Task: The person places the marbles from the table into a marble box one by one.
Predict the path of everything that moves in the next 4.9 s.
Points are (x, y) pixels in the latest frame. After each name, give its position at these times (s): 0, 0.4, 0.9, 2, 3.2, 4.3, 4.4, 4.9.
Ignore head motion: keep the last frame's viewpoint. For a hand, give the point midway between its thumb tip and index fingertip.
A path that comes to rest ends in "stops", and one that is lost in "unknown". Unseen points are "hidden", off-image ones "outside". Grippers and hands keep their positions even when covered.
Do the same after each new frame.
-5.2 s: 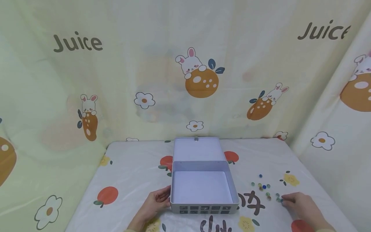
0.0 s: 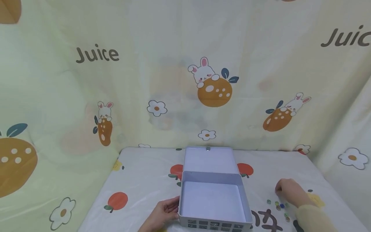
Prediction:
blue swirled marble: (277, 191) (279, 185) (254, 185) (233, 209) stops
teal glass marble: (297, 218) (297, 218) (297, 218) (297, 218) (297, 218) (298, 216) (298, 216) (298, 208)
right hand: (281, 190) (282, 183) (259, 176) (235, 188) (303, 211) (300, 215) (300, 216) (297, 204)

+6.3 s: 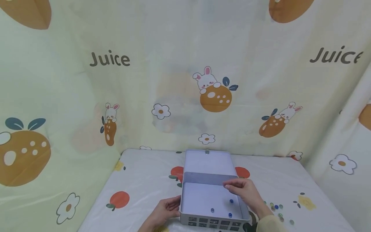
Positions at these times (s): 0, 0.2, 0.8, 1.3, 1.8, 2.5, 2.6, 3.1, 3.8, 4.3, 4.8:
pale green marble: (292, 222) (292, 222) (292, 222) (292, 222) (287, 219) (274, 197) (266, 193) (224, 184) (211, 211) (211, 211) hidden
right hand: (230, 182) (243, 181) (298, 210) (291, 217) (287, 218) (277, 193) (269, 189) (229, 180) (231, 180) (274, 184) (289, 198)

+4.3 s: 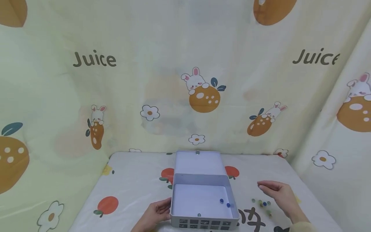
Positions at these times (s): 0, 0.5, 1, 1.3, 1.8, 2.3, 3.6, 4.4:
pale green marble: (269, 203) (269, 203) (269, 203) (269, 202) (269, 201) (260, 184) (208, 182) (211, 212)
right hand: (262, 182) (276, 194) (271, 198) (271, 199) (271, 199) (263, 182) (214, 178) (235, 174)

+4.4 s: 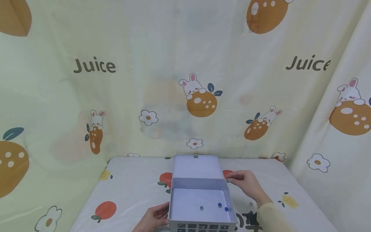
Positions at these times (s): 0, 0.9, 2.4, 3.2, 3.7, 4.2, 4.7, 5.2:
dark blue marble: (263, 207) (263, 207) (263, 206) (241, 182) (209, 182) (209, 206) stops
right hand: (233, 177) (271, 205) (265, 204) (245, 180) (215, 179) (215, 179) (241, 179) (265, 194)

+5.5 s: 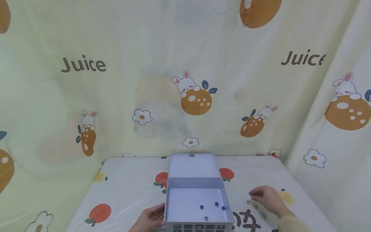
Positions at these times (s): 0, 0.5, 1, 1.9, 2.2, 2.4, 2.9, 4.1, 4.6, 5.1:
pale green marble: (248, 202) (246, 200) (247, 198) (222, 183) (207, 187) (206, 190) (213, 201) stops
right hand: (255, 194) (251, 199) (252, 196) (228, 180) (213, 184) (213, 184) (221, 181) (260, 196) (257, 198) (258, 200)

